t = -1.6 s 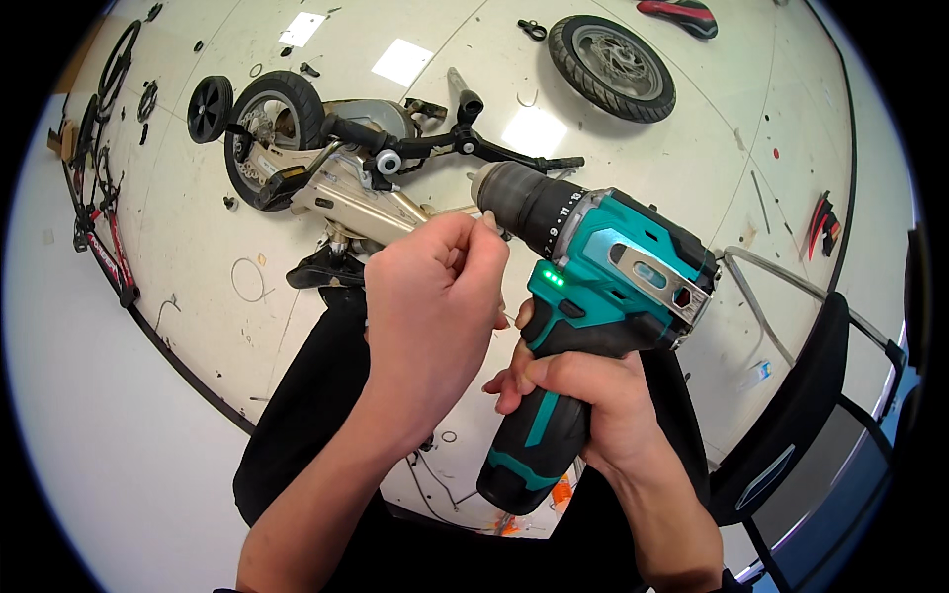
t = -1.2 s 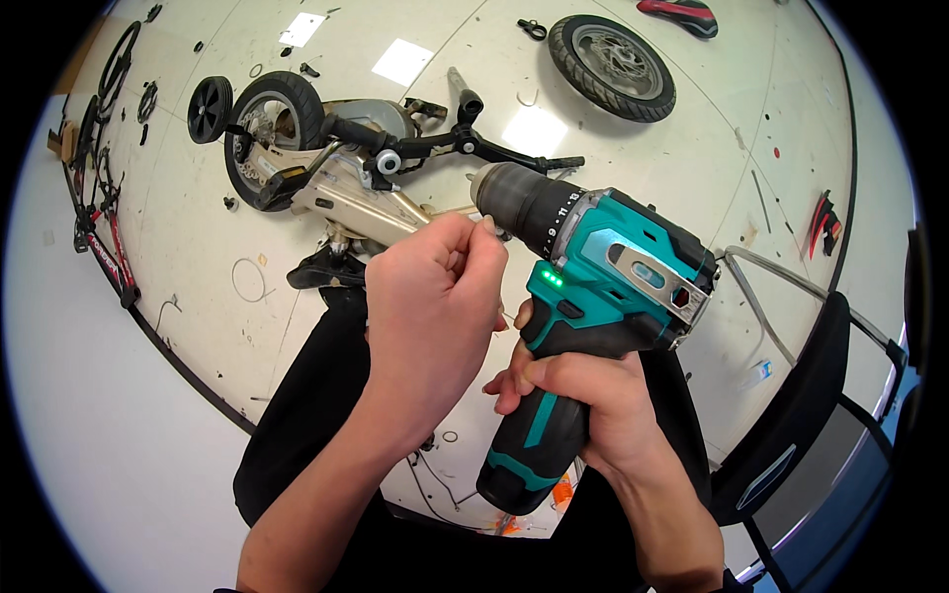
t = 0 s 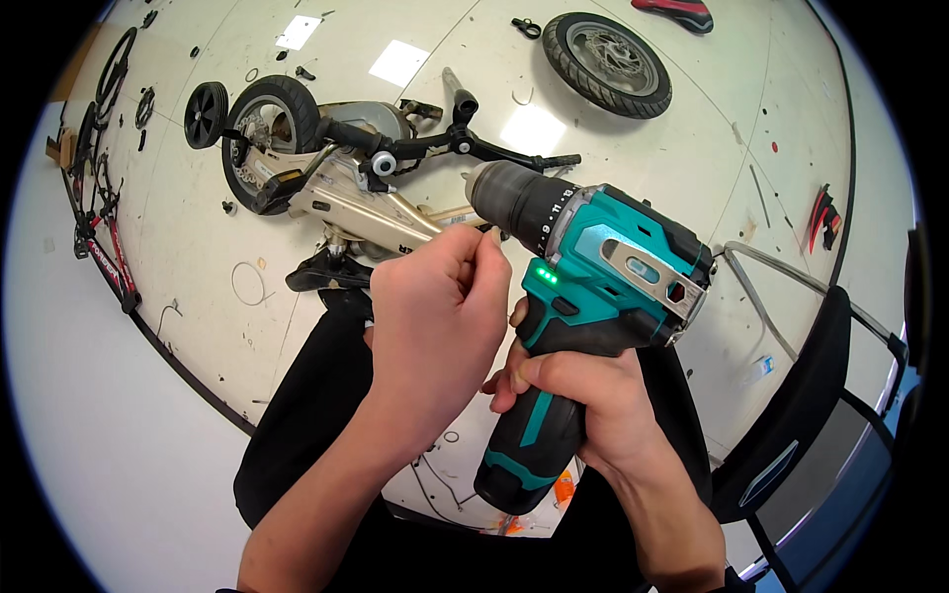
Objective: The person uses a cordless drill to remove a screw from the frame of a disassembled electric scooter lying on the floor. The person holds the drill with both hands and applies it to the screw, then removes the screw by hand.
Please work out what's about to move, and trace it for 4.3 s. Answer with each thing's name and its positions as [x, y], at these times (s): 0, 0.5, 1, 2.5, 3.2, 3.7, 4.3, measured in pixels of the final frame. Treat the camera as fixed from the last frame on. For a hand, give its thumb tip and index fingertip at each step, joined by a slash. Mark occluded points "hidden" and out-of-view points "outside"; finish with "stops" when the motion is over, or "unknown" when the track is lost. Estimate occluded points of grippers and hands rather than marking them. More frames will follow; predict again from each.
right hand: [534, 371]/[519, 316] [529, 374]/[510, 326] [527, 382]/[508, 331] [531, 382]/[509, 331] [527, 390]/[502, 343] stops

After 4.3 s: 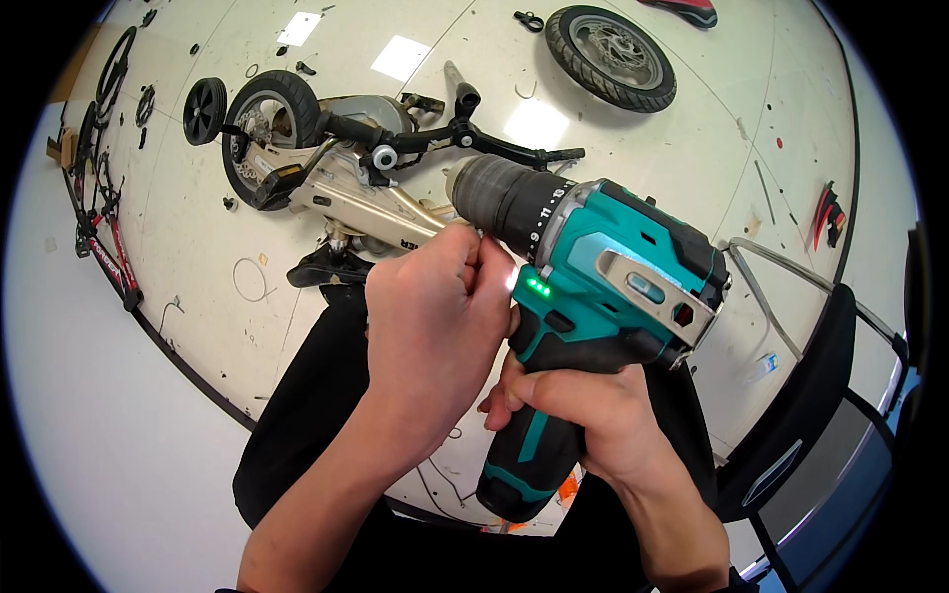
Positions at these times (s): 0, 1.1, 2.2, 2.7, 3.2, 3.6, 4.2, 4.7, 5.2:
teal and black cordless drill: [590, 305] [594, 304] [596, 302] [594, 304] [577, 309] [556, 264] [536, 268] [545, 269] [527, 268]
left hand: [492, 250]/[483, 287] [501, 245]/[494, 293] [486, 241]/[473, 285] [475, 230]/[459, 277] [463, 211]/[451, 263] [436, 164]/[473, 166] [433, 289]/[443, 308] [523, 336]/[537, 330] [517, 353]/[505, 327]
right hand: [527, 389]/[503, 342] [533, 386]/[510, 336] [538, 376]/[516, 320] [538, 380]/[516, 323] [522, 383]/[508, 333] [509, 300]/[506, 285] [504, 282]/[520, 297] [518, 275]/[505, 284] [494, 282]/[465, 284]

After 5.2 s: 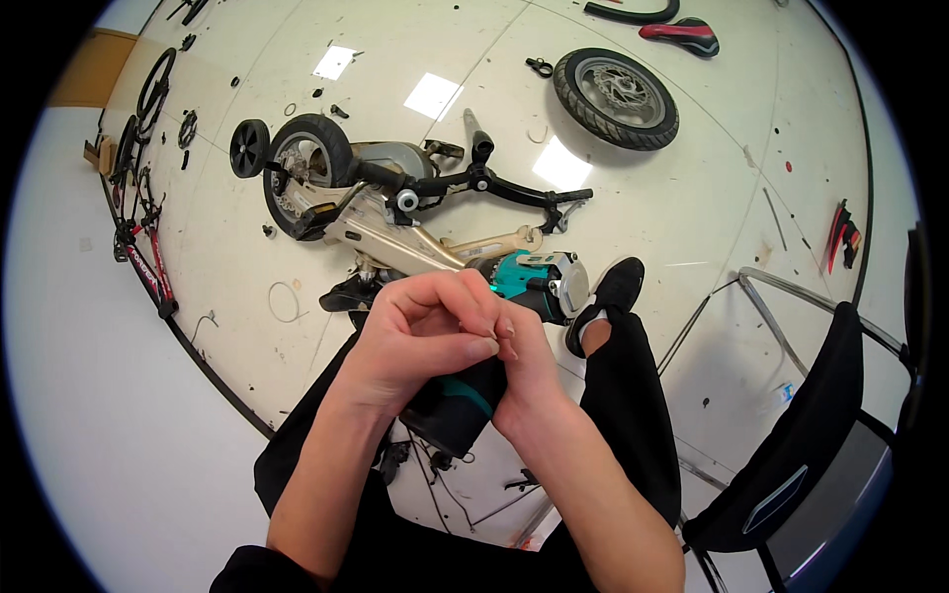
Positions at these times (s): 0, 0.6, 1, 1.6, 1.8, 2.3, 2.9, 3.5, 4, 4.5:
left hand: [486, 356]/[473, 334] [500, 356]/[507, 341] [500, 372]/[494, 356] [502, 371]/[493, 355] [504, 371]/[491, 358] [495, 368]/[484, 357] [411, 259]/[430, 301] [430, 257]/[456, 274] [425, 252]/[451, 272] [424, 249]/[449, 277]
right hand: [488, 308]/[464, 309] [504, 301]/[470, 308] [494, 302]/[479, 318] [501, 295]/[463, 306] [492, 307]/[483, 323] [489, 309]/[493, 330] [504, 333]/[468, 302] [485, 345]/[448, 319] stops

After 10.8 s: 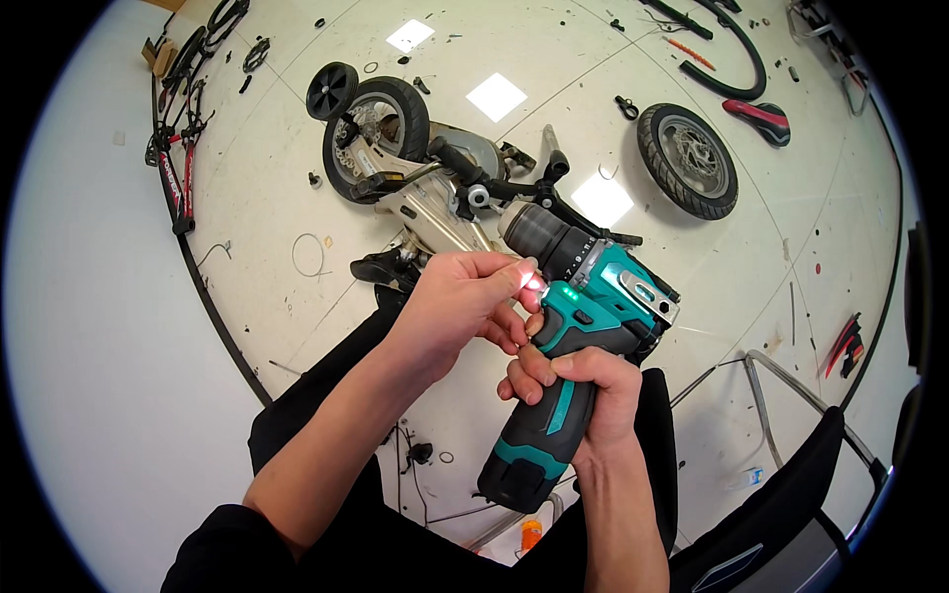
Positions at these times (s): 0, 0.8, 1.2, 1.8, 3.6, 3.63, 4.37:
left hand: [531, 261]/[536, 295] [530, 259]/[536, 295] [530, 257]/[534, 297] [529, 259]/[535, 295] [513, 249]/[526, 286] stops

